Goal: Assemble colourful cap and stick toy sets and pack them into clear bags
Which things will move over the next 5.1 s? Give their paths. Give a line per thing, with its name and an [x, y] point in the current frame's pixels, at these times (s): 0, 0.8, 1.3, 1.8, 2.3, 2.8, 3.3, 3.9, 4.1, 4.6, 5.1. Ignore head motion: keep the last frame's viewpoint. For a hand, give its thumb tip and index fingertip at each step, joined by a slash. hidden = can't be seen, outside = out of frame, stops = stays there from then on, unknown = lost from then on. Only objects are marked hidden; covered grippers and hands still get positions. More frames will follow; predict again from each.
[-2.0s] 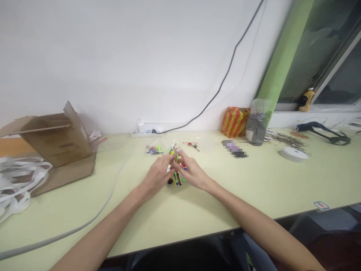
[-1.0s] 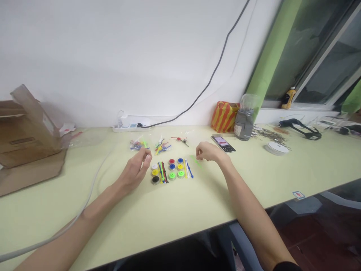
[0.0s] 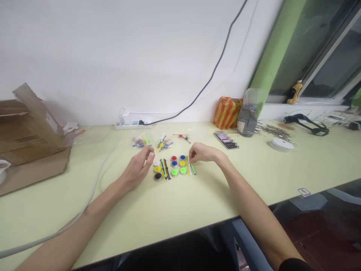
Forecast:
white round cap: [152, 155] hidden hidden [194, 156] stops
red plastic stick: [179, 135] [179, 135] [179, 135] [179, 135] [179, 135] [175, 133] [164, 157] [167, 165] [167, 167] [170, 173] [200, 162]
red round cap: [180, 136] [180, 136] [180, 136] [180, 136] [180, 136] [178, 133] [164, 156] [167, 163] [165, 165] [166, 165] [158, 161]
left hand: [154, 154]/[153, 158] [164, 161]/[160, 157] [153, 155]/[156, 146] [153, 155]/[156, 143] [153, 155]/[156, 142] [154, 156]/[158, 146] [165, 161]/[167, 157] [170, 169]/[168, 166] [170, 170]/[168, 168] [170, 171]/[166, 170] [163, 164]/[158, 165]
right hand: [192, 164]/[192, 164] [169, 155]/[169, 157] [197, 147]/[196, 148] [197, 156]/[193, 158] [191, 141]/[187, 140] [181, 133]/[179, 135] [164, 160]/[168, 156] [169, 161]/[169, 162] [167, 162]/[170, 164] [167, 163]/[171, 165] [188, 140]/[191, 141]

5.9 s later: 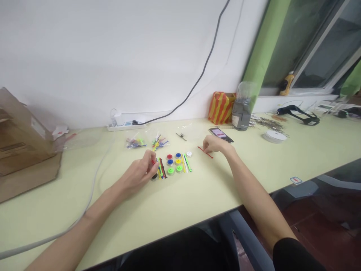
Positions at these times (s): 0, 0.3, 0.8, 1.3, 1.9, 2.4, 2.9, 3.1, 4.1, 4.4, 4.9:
red plastic stick: [205, 152] [189, 155] [186, 162] [186, 165] [183, 166] [183, 166] [183, 166] [183, 166] [183, 166] [183, 166] hidden
red round cap: [153, 160] [154, 162] [153, 161] [153, 162] [156, 162] [170, 156] [192, 159] [190, 158] [186, 160] [186, 160] hidden
black plastic stick: [182, 136] [182, 136] [182, 136] [182, 136] [182, 136] [182, 136] [182, 136] [182, 136] [180, 134] [175, 137] [156, 154]
black round cap: [182, 135] [182, 135] [182, 135] [182, 135] [182, 135] [182, 135] [182, 135] [182, 135] [180, 133] [177, 134] [156, 152]
left hand: [157, 165]/[153, 164] [158, 164]/[153, 165] [160, 164]/[154, 165] [159, 165]/[154, 165] [161, 165]/[160, 157] [164, 166]/[161, 143] [156, 162]/[158, 143] [154, 162]/[161, 149] [153, 160]/[159, 151] [154, 161]/[160, 152] [157, 161]/[157, 155]
right hand: [208, 153]/[206, 152] [190, 155]/[190, 156] [186, 161]/[186, 162] [187, 162]/[186, 164] [175, 162]/[173, 163] [172, 159]/[175, 159] [194, 161]/[196, 159] [191, 159]/[195, 158] [184, 136]/[181, 134] [181, 135]/[177, 135] [159, 152]/[161, 152]

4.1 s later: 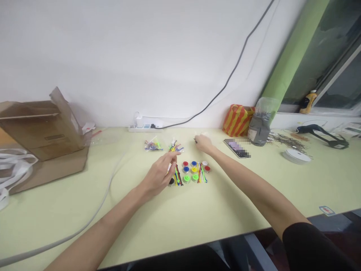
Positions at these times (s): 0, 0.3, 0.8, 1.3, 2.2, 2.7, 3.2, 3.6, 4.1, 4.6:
black plastic stick: [195, 141] [190, 143] [178, 158] [181, 163] [167, 153] [162, 150] [164, 151] [162, 153] [162, 156] [177, 158]
black round cap: [196, 140] [193, 140] [179, 155] [180, 161] [167, 153] [162, 150] [162, 152] [162, 154] [159, 156] [176, 158]
left hand: [174, 164]/[181, 155] [175, 164]/[181, 156] [177, 165]/[177, 159] [176, 167]/[176, 162] [164, 159]/[166, 161] [161, 158]/[161, 156] [157, 157]/[165, 156] [155, 158]/[162, 152] [160, 157]/[164, 156] [177, 161]/[180, 148]
right hand: [200, 143]/[196, 141] [197, 142]/[193, 142] [182, 157]/[183, 157] [180, 165]/[180, 167] [187, 162]/[181, 161] [192, 159]/[185, 161] [190, 162]/[184, 165] [190, 163]/[184, 167] [190, 162]/[184, 166] [179, 161]/[175, 153]

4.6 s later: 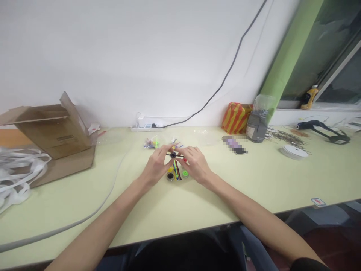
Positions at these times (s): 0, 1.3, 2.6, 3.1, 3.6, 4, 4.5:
black plastic stick: [175, 155] [174, 154] [211, 150] [213, 154] [201, 164] [200, 168] [199, 168]
left hand: [175, 158]/[177, 146] [180, 158]/[179, 157] [176, 161]/[175, 164] [176, 161]/[174, 163] [176, 160]/[174, 164] [177, 161]/[174, 163] [180, 163]/[176, 160]
right hand: [177, 158]/[174, 151] [180, 159]/[173, 153] [213, 150]/[214, 152] [215, 155]/[213, 155] [200, 159]/[202, 160] [198, 165]/[200, 166] [191, 154]/[193, 158]

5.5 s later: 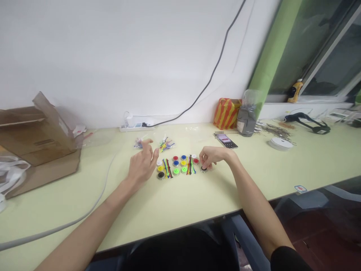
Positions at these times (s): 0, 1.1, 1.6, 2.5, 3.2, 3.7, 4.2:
clear plastic bag: [166, 143] [166, 143] [166, 143] [166, 142] [171, 128] [192, 124] [198, 134]
left hand: [158, 150]/[154, 142] [147, 155]/[150, 147] [146, 154]/[148, 142] [148, 157]/[149, 146] [148, 157]/[150, 147] stops
right hand: [204, 172]/[206, 167] [197, 148]/[198, 150] [196, 151]/[193, 151] [174, 149]/[172, 150] [177, 114]/[176, 114] [199, 119]/[196, 118] [209, 136]/[203, 130]

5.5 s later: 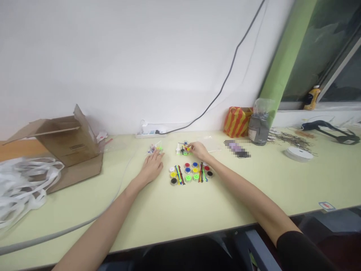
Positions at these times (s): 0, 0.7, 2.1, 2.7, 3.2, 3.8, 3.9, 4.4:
yellow plastic stick: [188, 148] [180, 149] [213, 137] [206, 152] [201, 157] [181, 161] [181, 162] [154, 176]
yellow round cap: [188, 148] [181, 150] [164, 163] [164, 168] [166, 169] stops
left hand: [161, 162]/[164, 154] [185, 154]/[186, 149] [168, 164]/[166, 163] [168, 171]/[166, 170] [170, 172]/[169, 169] [179, 168]/[176, 175] [179, 168]/[176, 176] [153, 174]/[146, 177]
right hand: [191, 150]/[187, 147] [184, 152]/[180, 148] [209, 137]/[212, 141] [202, 145]/[204, 148] [198, 147]/[200, 150] [178, 164]/[177, 169] [177, 165]/[177, 168] [188, 157]/[187, 156]

